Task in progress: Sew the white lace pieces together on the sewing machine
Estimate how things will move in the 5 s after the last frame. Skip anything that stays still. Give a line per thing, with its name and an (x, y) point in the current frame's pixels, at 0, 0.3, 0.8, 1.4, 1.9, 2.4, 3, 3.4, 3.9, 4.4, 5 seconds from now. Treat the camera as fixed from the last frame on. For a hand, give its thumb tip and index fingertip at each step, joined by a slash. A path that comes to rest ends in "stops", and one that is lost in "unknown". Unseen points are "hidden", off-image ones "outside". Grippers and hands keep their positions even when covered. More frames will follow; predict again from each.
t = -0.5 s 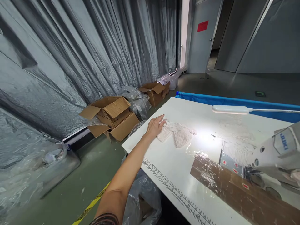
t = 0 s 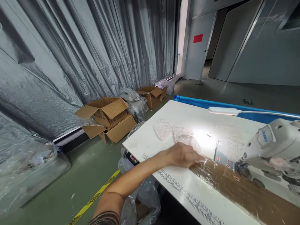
white lace piece: (187, 142) (216, 176) outside (242, 184) (246, 194) (218, 179) (220, 177) (218, 178) (217, 176) (218, 176) (215, 174)
left hand: (197, 160)/(202, 161) (226, 205)/(236, 207) outside (215, 161)/(218, 156) (232, 190)/(231, 182) (220, 172)/(214, 156) (219, 170)/(211, 152) (216, 168)/(209, 152) (217, 166)/(209, 151) (215, 167)/(209, 152) (216, 164)/(208, 150)

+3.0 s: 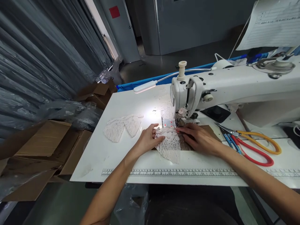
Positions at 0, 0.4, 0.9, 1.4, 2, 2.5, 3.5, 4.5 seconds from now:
white lace piece: (169, 142) (168, 144) (167, 143) (167, 143) (166, 143) (167, 144) (172, 138) (173, 136)
left hand: (166, 138)/(160, 126) (165, 137)/(159, 127) (165, 136)/(159, 126) (164, 137)/(159, 126) (163, 134)/(158, 125) (162, 133)/(162, 126) (177, 135)/(176, 128) (176, 135)/(177, 127)
right hand: (184, 137)/(175, 130) (184, 141)/(175, 136) (184, 142)/(175, 137) (187, 142)/(176, 136) (186, 147)/(175, 143) (185, 146)/(174, 143) (186, 141)/(177, 136) (187, 141)/(177, 134)

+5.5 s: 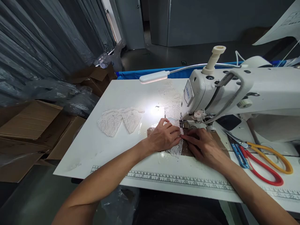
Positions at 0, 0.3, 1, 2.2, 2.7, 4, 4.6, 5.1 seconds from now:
white lace piece: (175, 136) (175, 134) (175, 128) (175, 125) stops
left hand: (182, 138)/(180, 135) (180, 140)/(181, 134) (181, 133)/(180, 126) (182, 142)/(178, 137) (180, 138)/(180, 139) (179, 142)/(177, 143) (178, 142)/(179, 144) (177, 150)/(178, 145)
right hand: (190, 145)/(180, 136) (189, 144)/(180, 135) (188, 140)/(181, 131) (186, 144)/(184, 140) (189, 146)/(179, 140) (193, 136)/(185, 129) (192, 139)/(181, 133) (191, 140)/(181, 134)

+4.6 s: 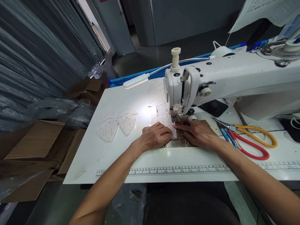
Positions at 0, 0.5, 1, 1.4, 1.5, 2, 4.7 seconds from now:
white lace piece: (165, 120) (165, 120) (163, 118) (162, 115) (162, 115) (160, 111) (161, 107)
left hand: (171, 136)/(172, 138) (170, 144)/(172, 139) (169, 144)/(171, 138) (169, 143)/(172, 135) (169, 143)/(172, 134) (171, 138)/(173, 128) (101, 122)/(103, 120)
right hand: (184, 131)/(174, 127) (183, 133)/(174, 128) (184, 132)/(174, 128) (182, 130)/(174, 125) (182, 130)/(174, 125) (182, 132)/(174, 126) (185, 129)/(183, 123)

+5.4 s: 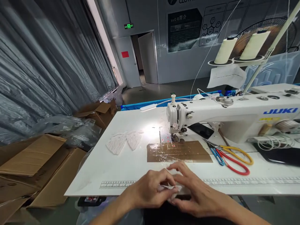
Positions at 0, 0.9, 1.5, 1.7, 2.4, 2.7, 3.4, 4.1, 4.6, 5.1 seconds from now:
white lace piece: (171, 189) (179, 155) (171, 159) (169, 160) stops
left hand: (173, 190)/(173, 185) (173, 162)/(175, 154) (170, 153)/(166, 146) (167, 153)/(164, 145) (166, 154)/(162, 145) (166, 153)/(161, 144) (166, 153)/(160, 144) (166, 154)/(161, 144) (166, 150)/(162, 144) (161, 149)/(160, 142)
right hand: (179, 206)/(168, 184) (184, 144)/(188, 150) (176, 144)/(174, 146) (180, 152)/(173, 149) (182, 155)/(172, 148) (182, 156)/(173, 151) (184, 153)/(175, 148) (183, 161)/(173, 158) stops

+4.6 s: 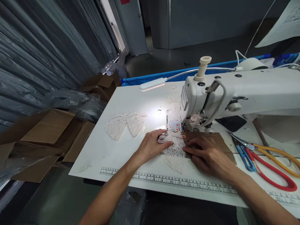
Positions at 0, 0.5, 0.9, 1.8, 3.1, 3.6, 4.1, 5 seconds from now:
white lace piece: (173, 150) (173, 150) (175, 152) (177, 141) (177, 140) (176, 136) (176, 130) (176, 128)
left hand: (173, 142)/(168, 132) (166, 140)/(166, 130) (173, 141)/(176, 138) (182, 141)/(182, 133) (181, 139)/(182, 131) (182, 141)/(182, 135) (183, 136)/(181, 129) (179, 146)/(178, 145)
right hand: (193, 155)/(182, 150) (193, 155)/(182, 150) (192, 154)/(181, 150) (192, 148)/(183, 142) (192, 147)/(183, 139) (192, 146)/(182, 138) (191, 143)/(183, 133) (223, 200)/(211, 185)

